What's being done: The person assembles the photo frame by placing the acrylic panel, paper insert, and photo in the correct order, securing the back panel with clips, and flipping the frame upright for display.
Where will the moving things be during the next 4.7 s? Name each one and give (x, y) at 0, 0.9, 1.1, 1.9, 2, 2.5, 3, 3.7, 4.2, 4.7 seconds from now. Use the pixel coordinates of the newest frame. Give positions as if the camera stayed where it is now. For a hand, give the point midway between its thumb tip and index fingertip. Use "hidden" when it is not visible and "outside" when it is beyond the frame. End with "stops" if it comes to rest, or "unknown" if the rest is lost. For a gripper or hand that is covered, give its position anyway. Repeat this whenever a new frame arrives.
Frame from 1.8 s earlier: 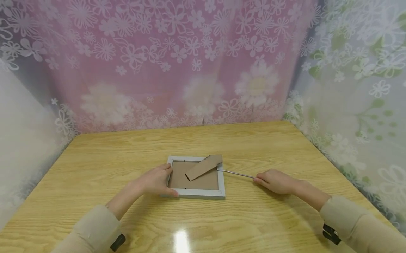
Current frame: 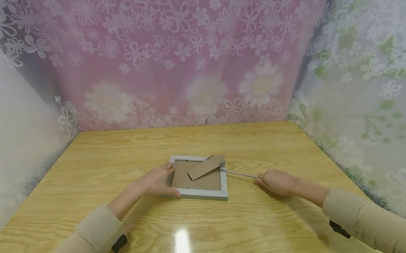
long screwdriver with yellow and black handle: (252, 176) (253, 174) (253, 171) (249, 167) (250, 168) (251, 171) (251, 163) (253, 164) (237, 170) (230, 173)
right hand: (264, 185) (267, 181) (267, 179) (265, 174) (265, 174) (265, 178) (263, 171) (264, 171) (245, 179) (237, 182)

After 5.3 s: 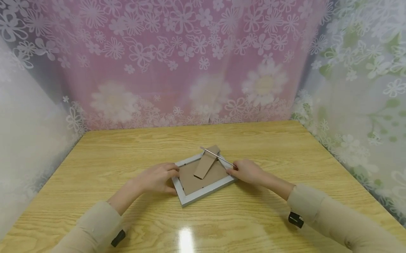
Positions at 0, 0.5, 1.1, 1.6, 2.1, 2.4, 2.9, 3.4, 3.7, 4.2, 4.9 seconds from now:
long screwdriver with yellow and black handle: (230, 163) (225, 156) (220, 151) (216, 148) (220, 144) (234, 146) (250, 170) (253, 180) stops
left hand: (183, 184) (182, 186) (192, 193) (199, 198) (204, 197) (198, 189) stops
right hand: (236, 172) (232, 166) (227, 159) (223, 156) (229, 152) (245, 155) (264, 177) (267, 186) (268, 186) (267, 188) (268, 185)

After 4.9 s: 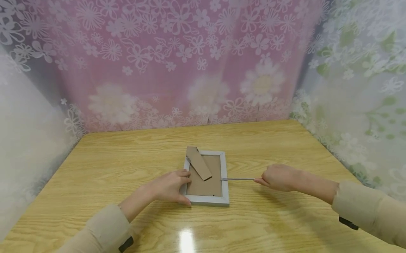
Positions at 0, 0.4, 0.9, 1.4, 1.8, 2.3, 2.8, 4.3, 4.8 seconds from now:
long screwdriver with yellow and black handle: (252, 179) (251, 178) (251, 177) (249, 175) (249, 175) (248, 174) (250, 171) (253, 169) (254, 170)
right hand: (268, 184) (269, 183) (268, 181) (265, 177) (266, 180) (264, 180) (263, 177) (266, 176) (266, 177)

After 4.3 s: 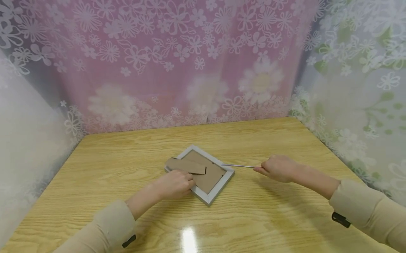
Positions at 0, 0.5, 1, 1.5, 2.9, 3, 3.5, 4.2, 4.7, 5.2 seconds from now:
left hand: (196, 188) (200, 191) (203, 192) (208, 194) (194, 185) stops

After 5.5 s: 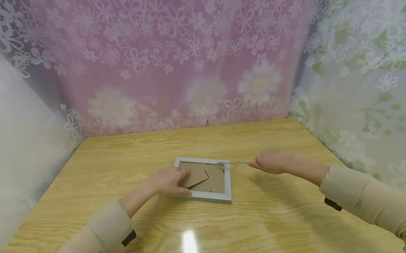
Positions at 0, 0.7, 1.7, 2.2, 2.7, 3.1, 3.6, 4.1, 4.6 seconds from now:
long screwdriver with yellow and black handle: (248, 162) (252, 162) (253, 162) (249, 166) (248, 169) stops
left hand: (195, 181) (180, 175) (182, 192) (194, 198) (201, 203) (204, 199) (198, 195) stops
right hand: (263, 169) (266, 169) (266, 168) (262, 173) (260, 176) (261, 175) (260, 177) (259, 177) (255, 178)

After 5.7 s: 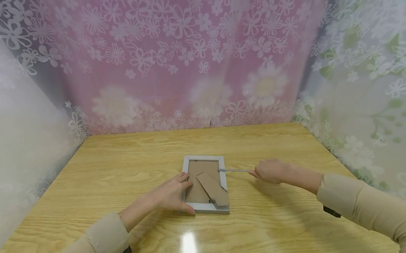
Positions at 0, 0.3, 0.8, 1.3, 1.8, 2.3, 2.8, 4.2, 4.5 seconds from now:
long screwdriver with yellow and black handle: (247, 171) (246, 169) (245, 168) (246, 170) (246, 167) (257, 153) (278, 144) (283, 146) (284, 147)
right hand: (263, 176) (261, 173) (260, 174) (260, 176) (260, 173) (266, 160) (285, 152) (292, 152) (292, 151)

